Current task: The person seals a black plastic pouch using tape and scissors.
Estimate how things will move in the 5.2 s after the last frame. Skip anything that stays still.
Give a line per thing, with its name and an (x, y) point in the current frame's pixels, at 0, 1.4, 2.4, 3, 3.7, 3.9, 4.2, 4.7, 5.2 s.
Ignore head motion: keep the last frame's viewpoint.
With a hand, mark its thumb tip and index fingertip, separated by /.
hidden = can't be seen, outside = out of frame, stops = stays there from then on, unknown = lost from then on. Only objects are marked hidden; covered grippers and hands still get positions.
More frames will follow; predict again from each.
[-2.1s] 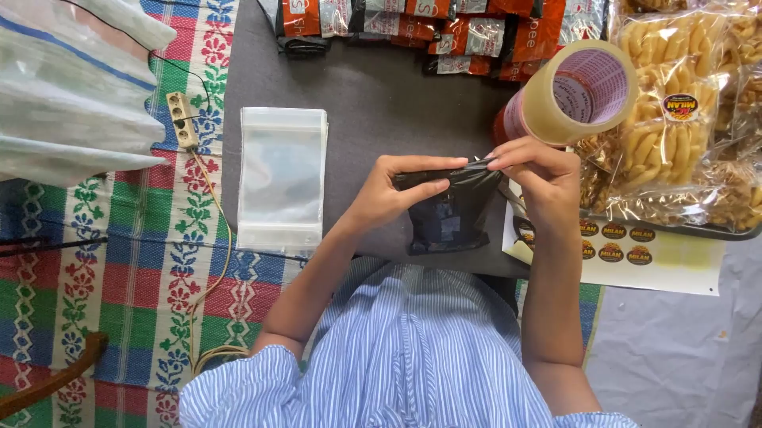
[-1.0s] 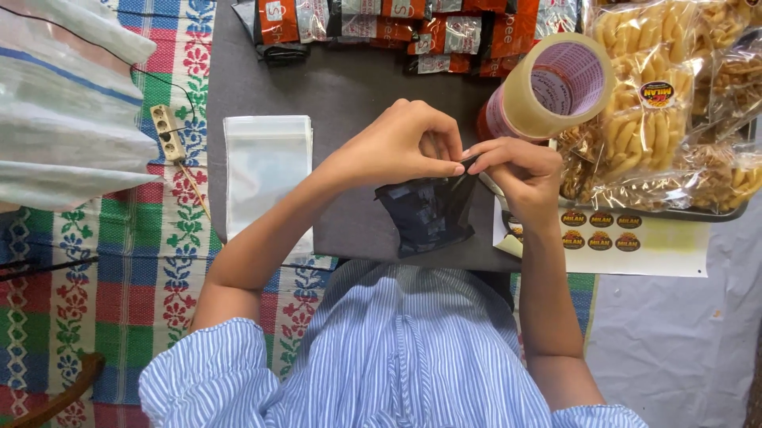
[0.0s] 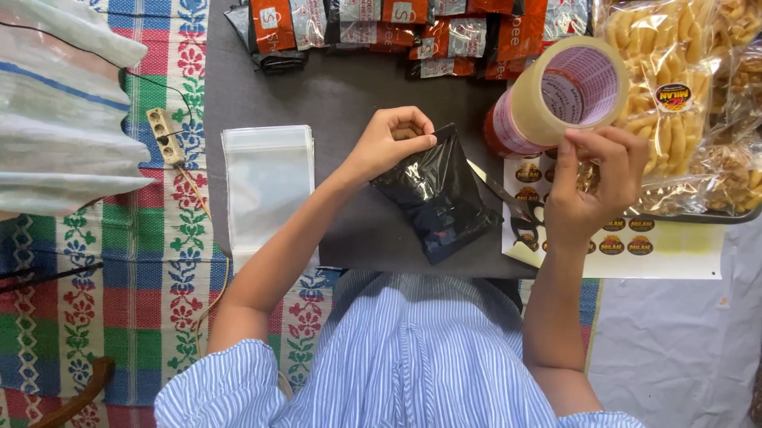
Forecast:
black plastic pouch: (433, 195) (434, 198) (426, 203) stops
left hand: (437, 139)/(431, 139) (431, 141)/(449, 130) (438, 151)/(451, 124) (438, 149)/(450, 123) (437, 142)/(450, 124) (438, 141)/(450, 124) (436, 142)/(449, 117) (433, 142)/(444, 129) (436, 144)/(445, 127)
right hand: (570, 130)/(571, 132) (554, 147)/(551, 148) (444, 145)/(450, 137) (444, 139)/(451, 133) (441, 138)/(446, 135) (440, 140)/(445, 135) (444, 137)/(447, 134) (444, 141)/(449, 141) (450, 147)/(449, 131)

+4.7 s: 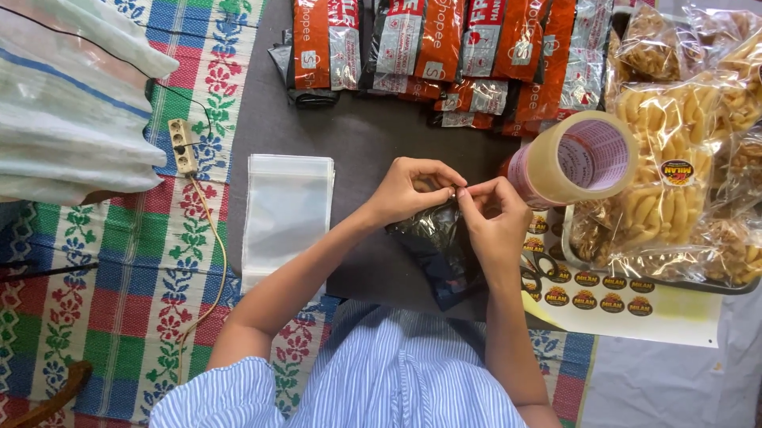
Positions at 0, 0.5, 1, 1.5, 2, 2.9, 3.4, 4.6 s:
left hand: (453, 191)/(464, 181) (455, 193)/(465, 179) (455, 191)/(465, 177) (452, 177)/(455, 155) (508, 202)/(520, 178) (549, 167)/(552, 162) (545, 173)/(543, 177) (534, 166)/(534, 167)
right hand: (463, 191)/(467, 192) (467, 197)/(468, 182) (454, 198)/(458, 201) (466, 217)/(470, 188) (618, 238)/(635, 196) (569, 196)/(570, 190) (560, 193)/(570, 180) (556, 189)/(566, 183)

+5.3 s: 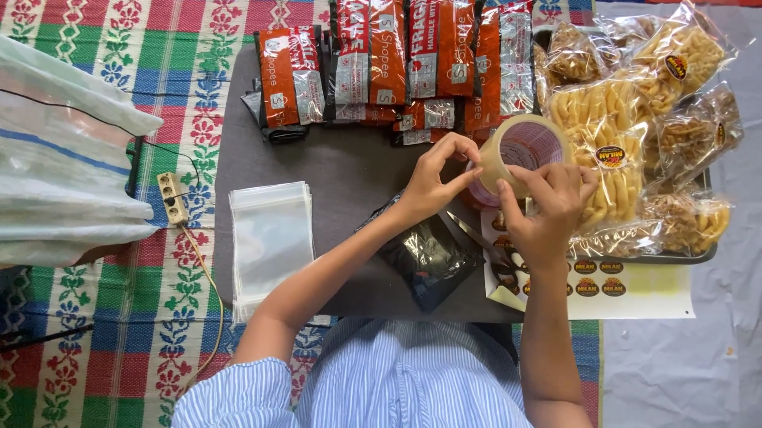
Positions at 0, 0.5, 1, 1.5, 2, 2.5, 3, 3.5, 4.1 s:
black-handled scissors: (491, 251) (491, 251) (491, 251) (491, 251) (488, 251) (493, 266) (495, 266) (557, 246) (516, 104)
left hand: (484, 171)/(479, 161) (482, 164)/(484, 150) (480, 164)/(485, 146) (476, 164)/(481, 145) (483, 171)/(483, 154) (483, 167)/(482, 157) (479, 157)/(484, 151) (475, 166)/(478, 157) (476, 164)/(476, 162)
right hand: (501, 178)/(509, 169) (495, 181)/(505, 171) (493, 176)/(504, 167) (510, 198)/(526, 173) (513, 275)/(510, 251) (517, 282)/(517, 264) (516, 289)/(512, 265) (583, 277)/(578, 242) (545, 136)/(531, 104)

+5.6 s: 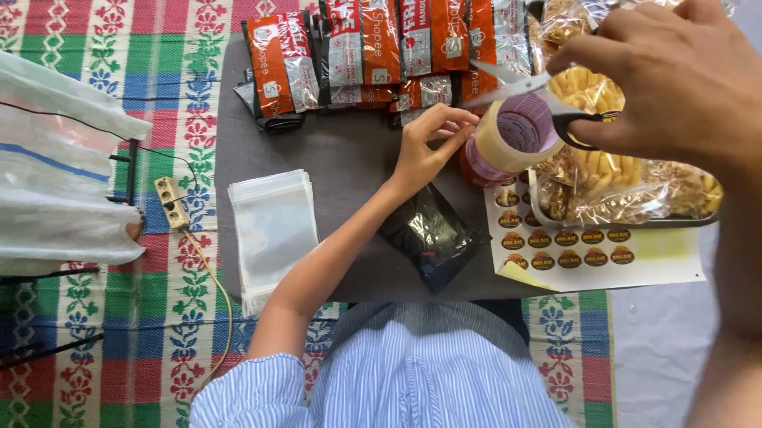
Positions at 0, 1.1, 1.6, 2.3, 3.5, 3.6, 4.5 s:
black-handled scissors: (538, 86) (477, 125) (475, 124) (471, 128) hidden hidden (501, 226)
strip of clear tape: hidden hidden hidden hidden hidden (459, 116) (436, 96)
left hand: (472, 129)/(476, 119) (470, 130)/(473, 123) (469, 131)/(472, 123) (469, 131)/(472, 121) (458, 119)/(457, 108) (457, 118)/(456, 108) (428, 103)/(439, 97)
right hand: (567, 127)/(554, 65) (523, 96)/(534, 113) (518, 85)/(534, 108) (505, 99)/(530, 120) (508, 118)/(529, 143) (504, 122)/(523, 133) (518, 257)/(523, 228)

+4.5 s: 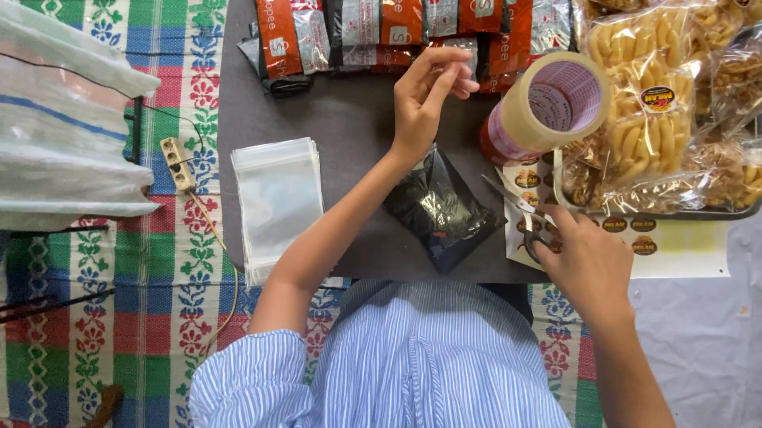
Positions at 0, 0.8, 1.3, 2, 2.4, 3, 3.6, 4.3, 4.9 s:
black plastic pouch: (438, 210) (438, 210) (438, 210) (424, 201) (434, 207) (431, 206) (426, 203) (424, 195) (426, 194)
black-handled scissors: (524, 210) (489, 218) stops
strip of clear tape: (464, 59) (431, 132) (403, 189) (456, 116) (531, 113) hidden hidden (436, 183) (435, 176)
left hand: (454, 67)/(468, 61) (416, 153)/(425, 119) (394, 200)/(406, 173) (401, 179)/(396, 161) (413, 201)/(421, 202) (419, 195)/(422, 184) (411, 189)/(418, 176) (417, 174)/(432, 162) (417, 175)/(429, 162)
right hand: (537, 243)/(545, 212) (495, 195)/(494, 179) (416, 194)/(416, 184) (442, 177)/(454, 127) (468, 180)/(509, 122) (468, 192)/(492, 142) (462, 178)/(485, 131) (445, 191)/(448, 193) (436, 183)/(437, 185)

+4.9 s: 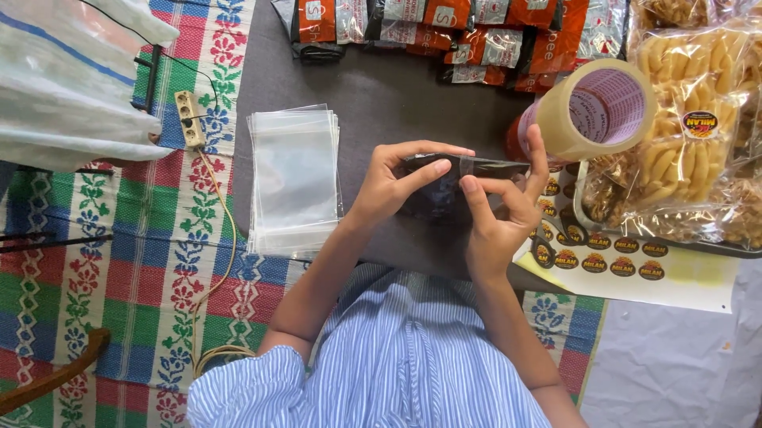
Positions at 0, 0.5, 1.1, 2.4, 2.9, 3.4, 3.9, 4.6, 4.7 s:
left hand: (451, 164)/(465, 153) (450, 164)/(465, 152) (468, 178)/(465, 159) (460, 163)/(463, 159) (467, 172)/(469, 162) (466, 165)/(468, 165) (458, 152)/(459, 156) (423, 134)/(452, 139) (421, 132)/(454, 140)
right hand: (466, 175)/(467, 178) (462, 175)/(457, 176) (460, 174)/(454, 178) (458, 175)/(454, 182) (460, 174)/(454, 184) (458, 170)/(454, 189) (453, 184)/(454, 215) (492, 156)/(486, 164) (493, 155)/(485, 162)

